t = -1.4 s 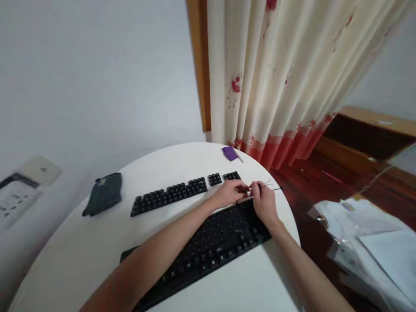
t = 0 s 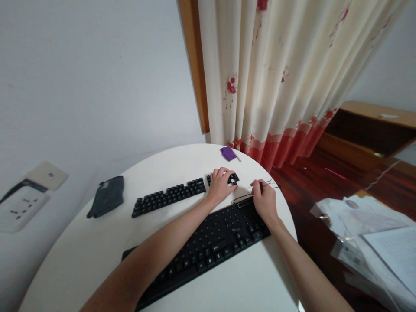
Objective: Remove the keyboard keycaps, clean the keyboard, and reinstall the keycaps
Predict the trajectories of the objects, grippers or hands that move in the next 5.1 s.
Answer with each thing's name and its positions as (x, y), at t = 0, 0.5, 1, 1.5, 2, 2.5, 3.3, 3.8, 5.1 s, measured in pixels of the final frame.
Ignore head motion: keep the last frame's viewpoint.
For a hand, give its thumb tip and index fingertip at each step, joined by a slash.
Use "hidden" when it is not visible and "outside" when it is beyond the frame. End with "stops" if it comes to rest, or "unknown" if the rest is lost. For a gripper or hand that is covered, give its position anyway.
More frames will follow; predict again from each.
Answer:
wire keycap puller with black handle: (261, 186) (261, 186) (260, 186) (261, 186) (264, 189) (252, 225) (193, 246) (161, 265) (151, 297)
left hand: (235, 186)/(235, 174) (234, 184)/(232, 171) (235, 183)/(231, 170) (235, 181)/(231, 169) (134, 195)/(140, 197) outside/(109, 296) (120, 307)/(133, 289) (140, 234)/(148, 233) outside/(138, 310)
right hand: (255, 180)/(251, 186) (255, 181)/(250, 187) (254, 181)/(250, 188) (255, 181)/(251, 187) (257, 183)/(252, 188) (244, 220)/(240, 220) (179, 250)/(180, 243) (143, 276)/(149, 277) outside/(142, 301)

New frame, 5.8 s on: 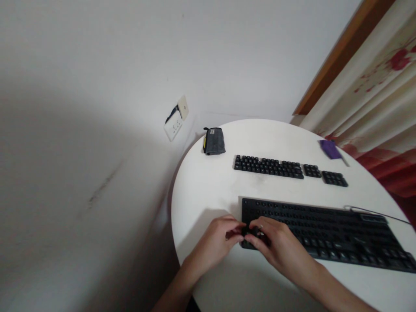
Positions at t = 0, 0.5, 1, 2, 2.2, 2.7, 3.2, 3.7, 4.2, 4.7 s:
wire keycap puller with black handle: (259, 234) (267, 234) (274, 229) (300, 227) (298, 229) (292, 230) (293, 232) (294, 234) stops
wide black Shift keycap: (246, 231) (248, 233) (250, 232) (273, 223) (260, 172) (240, 174) stops
left hand: (245, 236)/(248, 236) (250, 240)/(249, 238) (249, 243)/(247, 230) (288, 228)/(292, 225) (255, 176)/(254, 171) (239, 174)/(237, 173) (239, 175)/(241, 172) (238, 173)/(240, 170) (235, 174)/(232, 158) (236, 174)/(233, 157)
right hand: (248, 237)/(247, 237) (258, 230)/(255, 237) (263, 223)/(261, 234) (288, 220)/(283, 228) (285, 220)/(281, 228) (281, 223)/(276, 230) (282, 225)/(277, 231) (282, 227)/(278, 232) (284, 228)/(278, 233) (282, 230)/(276, 236)

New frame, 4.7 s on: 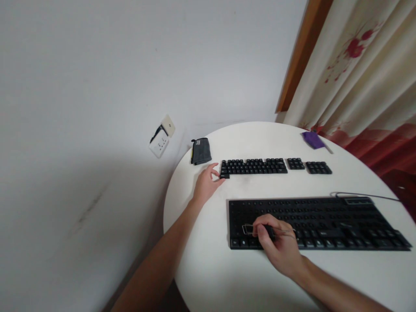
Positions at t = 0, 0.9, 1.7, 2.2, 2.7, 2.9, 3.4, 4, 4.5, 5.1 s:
wire keycap puller with black handle: (269, 231) (270, 231) (274, 218) (263, 225) (259, 236) (258, 237) (260, 234) (262, 231) (266, 224) (291, 203)
small black keycap: hidden hidden hidden hidden hidden hidden hidden hidden (249, 233) (268, 194)
left hand: (223, 179)/(218, 164) (223, 178)/(218, 164) (225, 178)/(219, 164) (218, 174)/(218, 167) (217, 175)/(218, 168) (217, 175)/(218, 168) (217, 175)/(219, 168) (217, 174)/(219, 168) (216, 174)/(218, 168) (272, 194)/(274, 193)
right hand: (259, 226)/(255, 232) (260, 227)/(256, 232) (265, 215)/(261, 220) (256, 225)/(254, 234) (251, 234)/(249, 243) (252, 236)/(250, 244) (254, 232)/(250, 241) (254, 229)/(252, 238) (255, 224)/(254, 229) (278, 194)/(272, 196)

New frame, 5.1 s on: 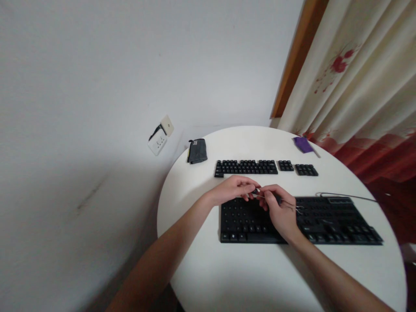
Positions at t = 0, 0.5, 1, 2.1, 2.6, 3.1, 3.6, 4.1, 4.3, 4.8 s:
wire keycap puller with black handle: (276, 199) (271, 203) (271, 203) (267, 205) (267, 204) stops
small black keycap: (256, 191) (254, 198) (253, 198) (248, 200) (249, 199) (250, 196) (247, 197) (233, 202) (228, 204) (234, 199)
left hand: (259, 190)/(262, 190) (257, 199)/(257, 197) (258, 198)/(256, 199) (219, 178)/(210, 161) (222, 170)/(220, 164) (251, 196)/(252, 191) (253, 206)/(252, 194) (242, 190)/(242, 190) (233, 218)/(236, 209) (237, 204)/(240, 202)
right hand: (265, 190)/(259, 193) (261, 196)/(256, 200) (260, 197)/(256, 202) (257, 198)/(253, 202) (257, 196)/(253, 200) (257, 196)/(252, 199) stops

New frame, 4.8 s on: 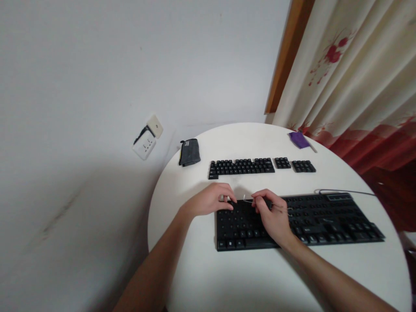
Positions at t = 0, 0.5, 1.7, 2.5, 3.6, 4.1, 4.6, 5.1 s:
wire keycap puller with black handle: (267, 204) (267, 204) (266, 204) (267, 204) (256, 221) (250, 235) (258, 216) (266, 208)
small black keycap: (231, 203) (224, 185) (221, 176) (221, 177) hidden hidden hidden (221, 177)
small black keycap: hidden hidden hidden hidden hidden hidden (245, 229) (247, 203)
left hand: (234, 209)/(238, 206) (223, 188)/(229, 183) (221, 179)/(223, 172) (220, 178)/(221, 168) (224, 175)/(228, 175) (228, 177)/(233, 177) (231, 181)/(236, 180) (245, 206)/(247, 197)
right hand: (256, 197)/(252, 199) (256, 196)/(252, 199) (256, 197)/(250, 199) (255, 198)/(251, 201) (248, 223)/(248, 230) (245, 231)/(243, 240) (248, 216)/(246, 224) (254, 200)/(249, 204)

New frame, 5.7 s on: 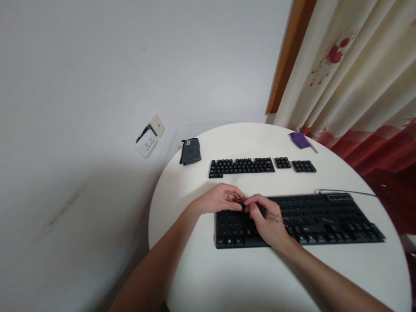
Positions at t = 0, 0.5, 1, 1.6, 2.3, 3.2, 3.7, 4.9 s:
wire keycap puller with black handle: (262, 211) (262, 206) (264, 206) (263, 206) (263, 206) (263, 206) (262, 206) (255, 218)
small black keycap: (242, 205) (243, 202) (234, 182) (233, 183) (227, 180) (225, 175) (226, 175) hidden
left hand: (243, 211)/(245, 202) (246, 210)/(246, 200) (236, 186)/(238, 180) (234, 186)/(234, 183) (228, 183)/(227, 172) (225, 178)/(223, 164) (225, 177)/(222, 164) (232, 180)/(236, 181)
right hand: (250, 203)/(245, 207) (252, 200)/(247, 203) (252, 199)/(248, 202) (252, 199)/(247, 202) (252, 199)/(247, 203) (252, 199)/(246, 203) (252, 199)/(246, 203) (249, 218)/(250, 228)

